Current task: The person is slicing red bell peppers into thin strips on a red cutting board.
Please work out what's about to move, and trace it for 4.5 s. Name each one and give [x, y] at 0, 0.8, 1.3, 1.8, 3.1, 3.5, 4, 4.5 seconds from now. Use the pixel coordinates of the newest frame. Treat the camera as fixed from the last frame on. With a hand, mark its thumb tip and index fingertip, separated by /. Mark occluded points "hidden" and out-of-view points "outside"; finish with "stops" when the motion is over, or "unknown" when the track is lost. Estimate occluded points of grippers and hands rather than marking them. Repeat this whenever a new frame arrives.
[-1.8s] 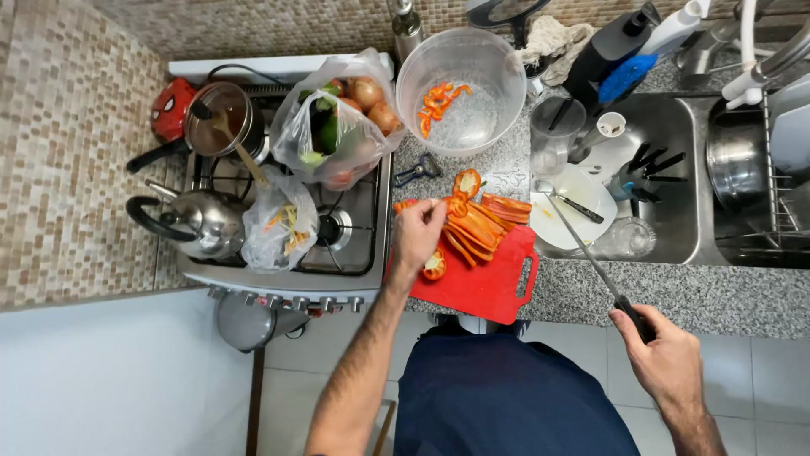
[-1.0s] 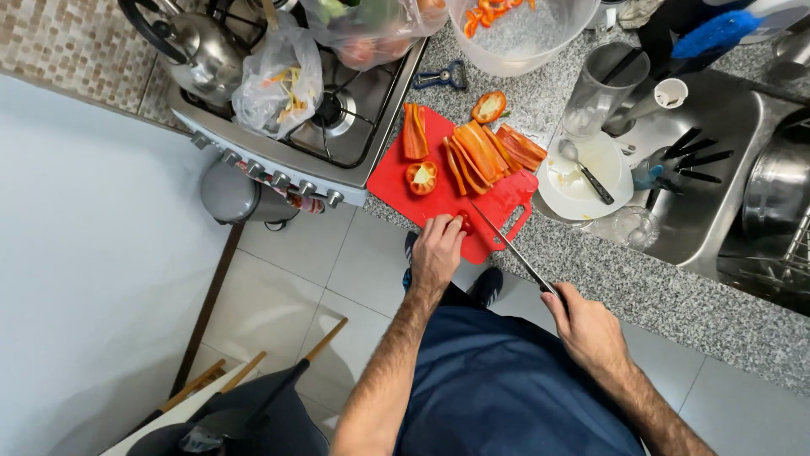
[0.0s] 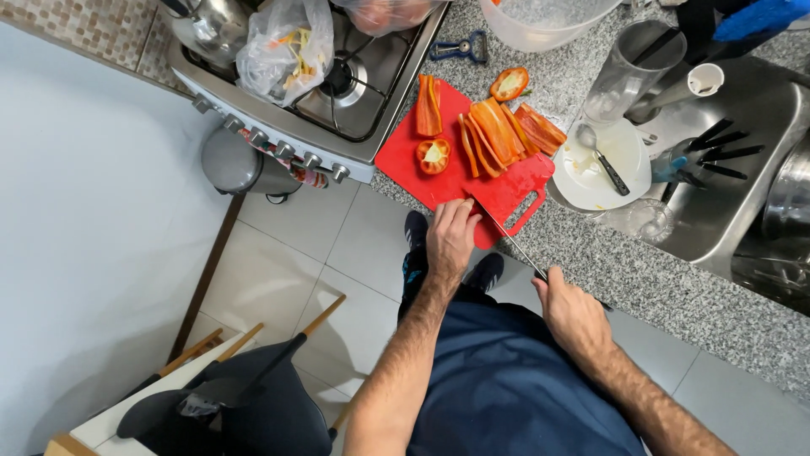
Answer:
large black-handled knife: [521, 252] [512, 242] [515, 251] [519, 247] [500, 238] stops
thin red pepper slice: hidden hidden hidden hidden hidden hidden [479, 218] [497, 212]
left hand: [481, 214]/[474, 200] [480, 214]/[474, 202] [476, 215]/[473, 206] [475, 214]/[472, 206] [465, 210]/[468, 213] stops
right hand: [536, 285]/[550, 292] [524, 270]/[540, 279] [527, 281]/[544, 290] [529, 276]/[544, 283] [513, 268]/[530, 275] [512, 262]/[527, 266] [523, 274]/[540, 280] [517, 265]/[532, 270]

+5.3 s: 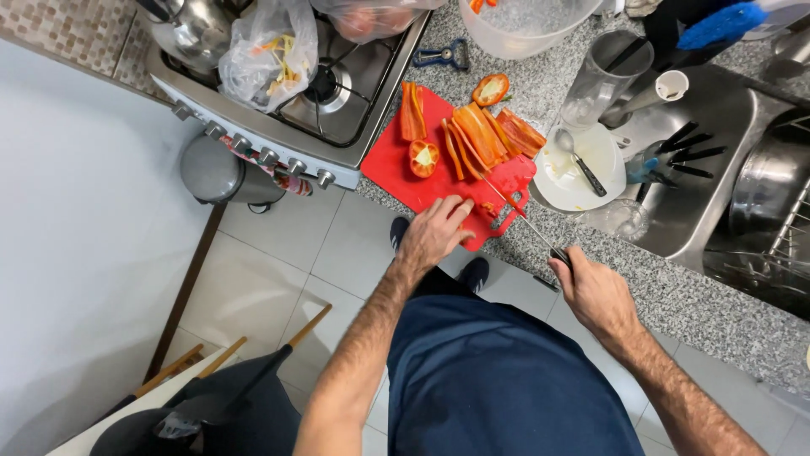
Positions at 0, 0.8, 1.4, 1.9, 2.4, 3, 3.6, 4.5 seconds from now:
large black-handled knife: [537, 232] [568, 228] [574, 64] outside [617, 194] [597, 233] [600, 244] [526, 230]
bell pepper end with pale core: [490, 89] [490, 89] [490, 89] [490, 89] [496, 86] [499, 92] [398, 111] [375, 154]
thin red pepper slice: [509, 201] [544, 199] [556, 56] [543, 2] stops
left hand: [476, 232]/[472, 202] [492, 211]/[480, 206] outside outside [501, 102]/[492, 88] [510, 118]/[505, 68] [408, 124]/[404, 84] [381, 163]/[378, 120]
right hand: [555, 264]/[567, 266] [582, 268]/[597, 272] [579, 102]/[612, 124] [608, 44]/[644, 63] [607, 245]/[625, 256] [588, 284]/[590, 289] [598, 298]/[600, 297] [516, 285]/[535, 294]

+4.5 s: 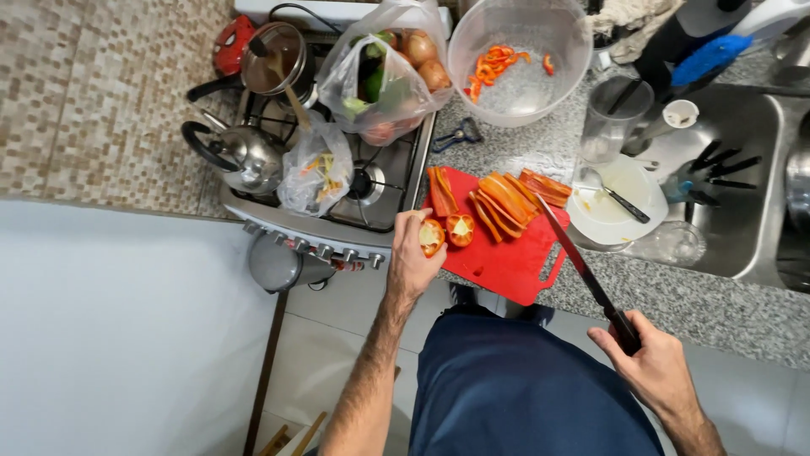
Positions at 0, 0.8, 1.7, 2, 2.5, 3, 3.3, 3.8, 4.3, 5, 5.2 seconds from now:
large black-handled knife: [590, 280] [556, 273] [563, 283] [571, 291] [563, 290] [540, 293] [523, 286] [526, 288] [526, 286] stops
bell pepper end with pale core: [430, 236] [305, 163] [308, 158] stops
bell pepper top with green stem: [459, 229] [459, 229] [459, 229] [454, 228] [465, 242] [471, 245] stops
left hand: [440, 247]/[432, 212] [328, 169]/[323, 160] [451, 87]/[466, 71] [446, 220]/[430, 222] [460, 257]/[461, 253] [473, 261]/[465, 232] [481, 259]/[460, 235] stops
right hand: [594, 336]/[616, 342] [561, 330]/[574, 332] [575, 337]/[590, 336] [581, 344]/[595, 345] [583, 329]/[599, 328] [569, 334]/[570, 303] [552, 329]/[552, 297] [547, 325]/[547, 289] [547, 322]/[546, 287] [549, 316]/[547, 284] [549, 314]/[545, 283]

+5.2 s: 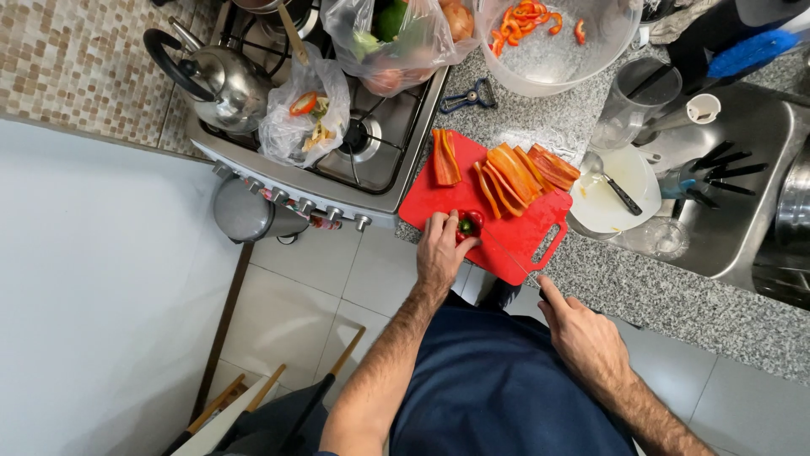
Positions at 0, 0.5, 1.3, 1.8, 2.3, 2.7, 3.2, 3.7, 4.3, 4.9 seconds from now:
large black-handled knife: [526, 274] [526, 272] [525, 272] [536, 291] [547, 281] [546, 280] [541, 281] [540, 282] [548, 281] [529, 276]
bell pepper top with green stem: [468, 225] [466, 224] [465, 224] [464, 227] [440, 224] [441, 215] [444, 219] [464, 227] [462, 230] [461, 234]
left hand: [475, 242]/[458, 214] [474, 240]/[457, 213] [473, 240]/[456, 214] [475, 241]/[456, 213] [438, 233]/[440, 212] [426, 216]/[439, 203] [431, 218]/[438, 212] [456, 237]/[445, 232] [448, 228]/[457, 217] [457, 240]/[459, 238]
right hand: [544, 310]/[544, 277] [543, 310]/[545, 278] [540, 309]/[542, 276] [567, 342]/[569, 303] [572, 334]/[576, 295] [572, 331]/[575, 293] [566, 332]/[570, 294] [565, 331]/[569, 293] [573, 333]/[579, 296] [553, 322]/[555, 287]

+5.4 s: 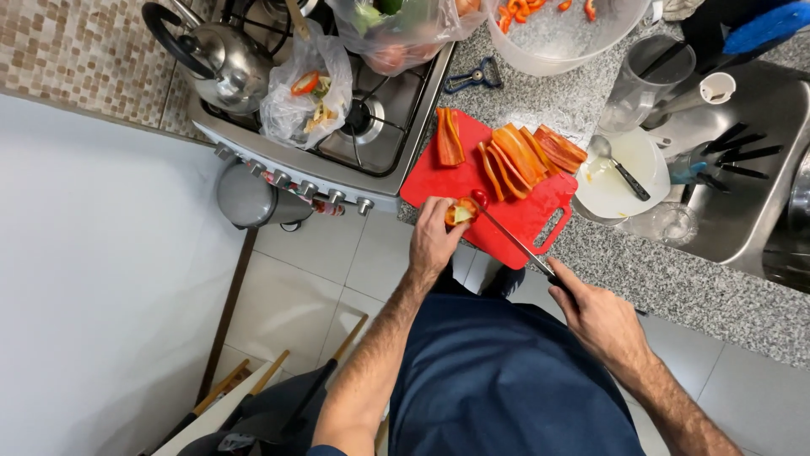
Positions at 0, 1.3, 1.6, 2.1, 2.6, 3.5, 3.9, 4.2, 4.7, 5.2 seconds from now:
large black-handled knife: [526, 253] [501, 233] [510, 236] [526, 238] [509, 248] [490, 235] [506, 234] [510, 239] [506, 240] [558, 275]
bell pepper top with green stem: [461, 213] [465, 205] [465, 204] [452, 204] [448, 202] [446, 199] [409, 182] [313, 96] [315, 86] [315, 86]
left hand: [470, 227]/[456, 205] [461, 217]/[463, 209] [458, 217]/[459, 208] [476, 214]/[446, 200] [446, 217]/[445, 200] [446, 213]/[445, 201] [417, 192]/[407, 177] [319, 105]/[307, 96] [431, 168]/[430, 154] [465, 209]/[470, 199]
right hand: [555, 292]/[552, 263] [522, 266]/[517, 236] [534, 276]/[533, 242] [546, 277]/[546, 244] [532, 283]/[526, 252] [513, 275]/[510, 244] [529, 278]/[532, 246] [529, 281]/[535, 247] [532, 288]/[543, 253] [590, 323]/[605, 290]

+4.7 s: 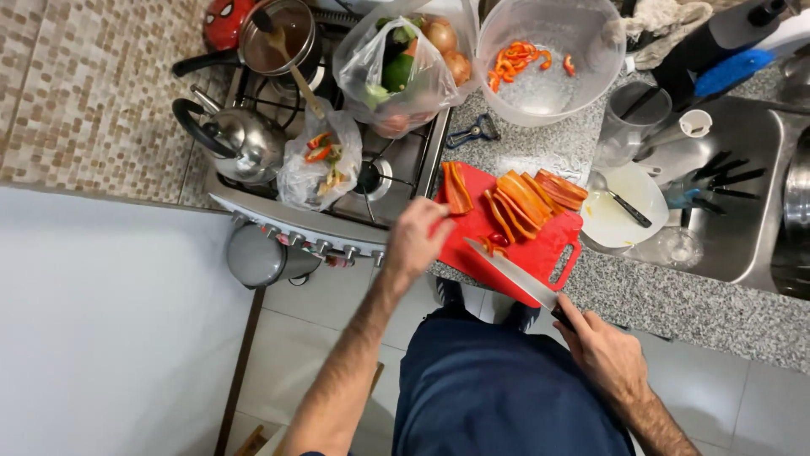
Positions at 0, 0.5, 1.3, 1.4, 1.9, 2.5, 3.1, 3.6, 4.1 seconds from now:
large black-handled knife: [528, 284] [581, 313] [604, 302] [606, 301] [620, 301] [616, 300] [620, 303] [606, 302] [599, 294]
glossy red pepper chunk: [499, 238] [499, 238] [499, 238] [513, 246] [497, 234] [513, 244] stops
orange-red pepper chunk: [495, 250] [495, 250] [495, 250] [495, 250] [495, 250] [495, 250] [521, 265] [519, 272] [524, 264]
curved red pepper chunk: [487, 243] [488, 252] [496, 256] [497, 257] stops
left hand: [450, 222]/[447, 210] [484, 257]/[488, 247] [503, 261]/[498, 253] [508, 257]/[503, 249] [485, 232]/[485, 237] [499, 251]/[500, 247] [519, 270]/[521, 272] [527, 278]/[517, 269] [532, 269]/[527, 263]
right hand: [559, 328]/[565, 293] [620, 357]/[629, 324] [639, 349]/[644, 323] [640, 347]/[647, 320] [649, 347]/[656, 322] [645, 344]/[651, 319] [652, 345]/[657, 322] [635, 331]/[630, 305] [628, 319]/[617, 296]

